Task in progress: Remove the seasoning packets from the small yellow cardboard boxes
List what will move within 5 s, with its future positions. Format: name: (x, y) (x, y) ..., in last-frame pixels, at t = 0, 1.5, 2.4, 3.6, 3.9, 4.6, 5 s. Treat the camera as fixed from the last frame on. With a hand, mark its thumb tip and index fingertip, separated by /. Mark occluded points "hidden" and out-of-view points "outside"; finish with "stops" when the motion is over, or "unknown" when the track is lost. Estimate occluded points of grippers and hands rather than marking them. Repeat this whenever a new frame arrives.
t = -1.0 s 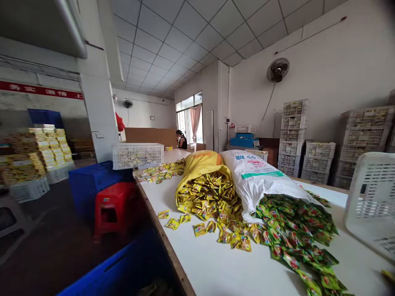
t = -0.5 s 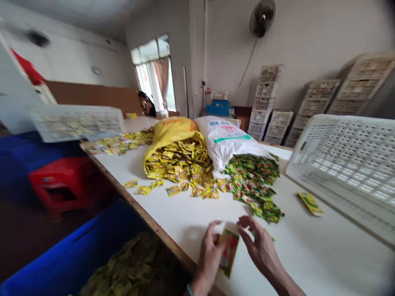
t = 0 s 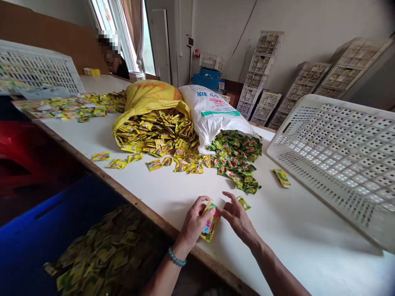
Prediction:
small yellow cardboard box: (282, 178) (282, 178) (289, 176) (203, 242) (198, 245) (219, 225) (225, 228)
right hand: (218, 208)/(217, 202) (217, 219)/(208, 212) (287, 182)/(284, 179) (184, 213)/(186, 224) (204, 211)/(203, 209) unknown

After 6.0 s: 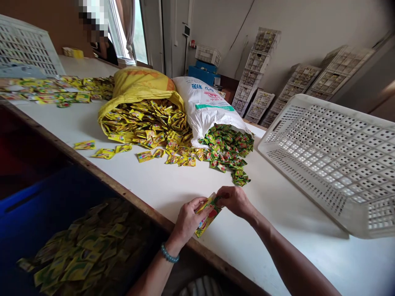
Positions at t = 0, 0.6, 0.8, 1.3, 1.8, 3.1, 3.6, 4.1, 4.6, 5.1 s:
left hand: (213, 207)/(212, 202) (213, 204)/(212, 198) (211, 202)/(211, 197) (209, 201)/(211, 195) (207, 201)/(209, 197) (202, 196)/(199, 193) (201, 198)/(202, 194) (203, 199)/(201, 194) (205, 201)/(202, 196) (206, 201)/(204, 198)
right hand: (219, 201)/(216, 198) (217, 191)/(220, 198) (216, 194)/(218, 200) (215, 194)/(217, 197) (210, 198)/(208, 205) (216, 197)/(210, 194) (209, 203)/(209, 204) (209, 199)/(206, 198) (211, 196)/(207, 199) (213, 202)/(209, 204)

